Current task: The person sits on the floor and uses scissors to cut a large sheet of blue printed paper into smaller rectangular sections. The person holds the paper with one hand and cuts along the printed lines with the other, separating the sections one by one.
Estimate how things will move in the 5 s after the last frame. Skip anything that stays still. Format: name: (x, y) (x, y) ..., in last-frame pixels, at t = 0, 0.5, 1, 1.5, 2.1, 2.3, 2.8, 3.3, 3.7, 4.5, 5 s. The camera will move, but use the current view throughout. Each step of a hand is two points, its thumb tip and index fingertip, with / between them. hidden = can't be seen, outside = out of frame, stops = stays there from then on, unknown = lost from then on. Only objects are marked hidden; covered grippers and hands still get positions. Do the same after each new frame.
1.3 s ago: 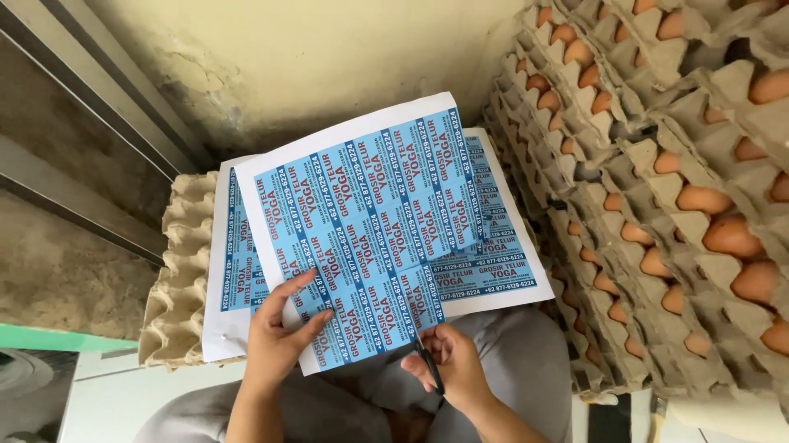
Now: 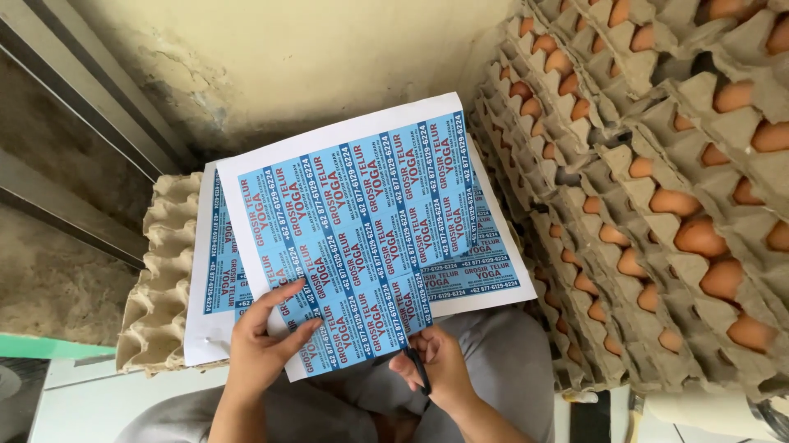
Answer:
large blue printed label sheet: (349, 234) (353, 237) (354, 239) (359, 242) (351, 238) (315, 228) (279, 235) (288, 234) (307, 235) (257, 243) (276, 247)
black-handled scissors: (412, 357) (412, 354) (412, 353) (411, 352) (411, 345) (412, 342) (444, 270) (406, 272) (434, 241) (415, 332) (396, 368)
small blue paper label: hidden (414, 307) (414, 309) (415, 311) (418, 302) (412, 297) (398, 285) (399, 288) (421, 260) (424, 221) (424, 221)
left hand: (316, 326)/(300, 286) (317, 328)/(303, 289) (318, 330)/(306, 290) (320, 331)/(308, 291) (312, 328)/(295, 285) (300, 311)/(279, 272) (285, 294)/(260, 260) (287, 294)/(263, 258) (295, 296)/(273, 261) (276, 295)/(246, 263) (284, 297)/(256, 264)
right hand: (391, 361)/(423, 358) (389, 364)/(404, 346) (389, 361)/(413, 352) (387, 358)/(405, 349) (392, 355)/(410, 350) (399, 353)/(404, 342) (422, 298)/(444, 267) (400, 290)/(416, 261) (430, 261)/(433, 235) (394, 340)/(409, 310) (386, 394)/(391, 356)

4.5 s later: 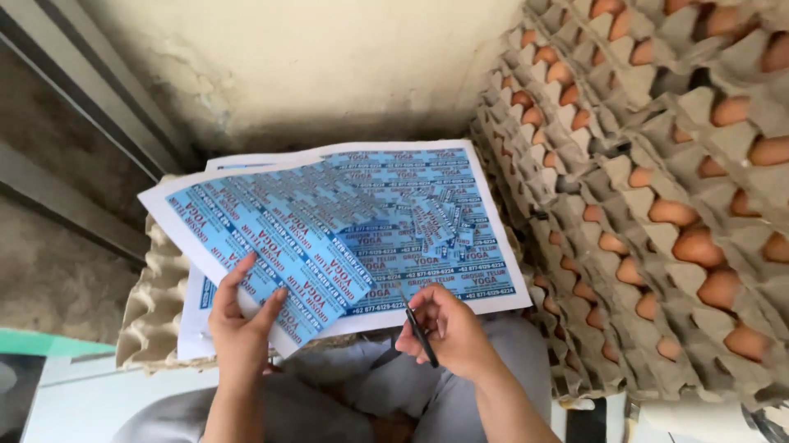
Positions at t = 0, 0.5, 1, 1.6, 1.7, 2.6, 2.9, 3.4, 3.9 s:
large blue printed label sheet: (265, 240) (283, 244) (301, 247) (305, 246) (306, 246) (307, 250) (309, 257) (292, 257) (288, 270)
black-handled scissors: (418, 331) (398, 367) (393, 365) (390, 363) (390, 363) (388, 360) (387, 363) (381, 362) (385, 397)
left hand: (282, 291)/(253, 259) (290, 294)/(263, 261) (298, 298)/(279, 263) (303, 300)/(284, 264) (304, 301)/(286, 264) (305, 302)/(284, 264) (271, 289)/(216, 247) (278, 291)/(251, 254) (260, 349)/(230, 313)
right hand: (397, 339)/(413, 310) (388, 392)/(393, 355) (378, 378)/(387, 353) (376, 374)/(385, 353) (375, 373)/(385, 352) (375, 377)/(387, 354) (372, 380)/(385, 355) (369, 383)/(380, 355) (368, 416)/(385, 383)

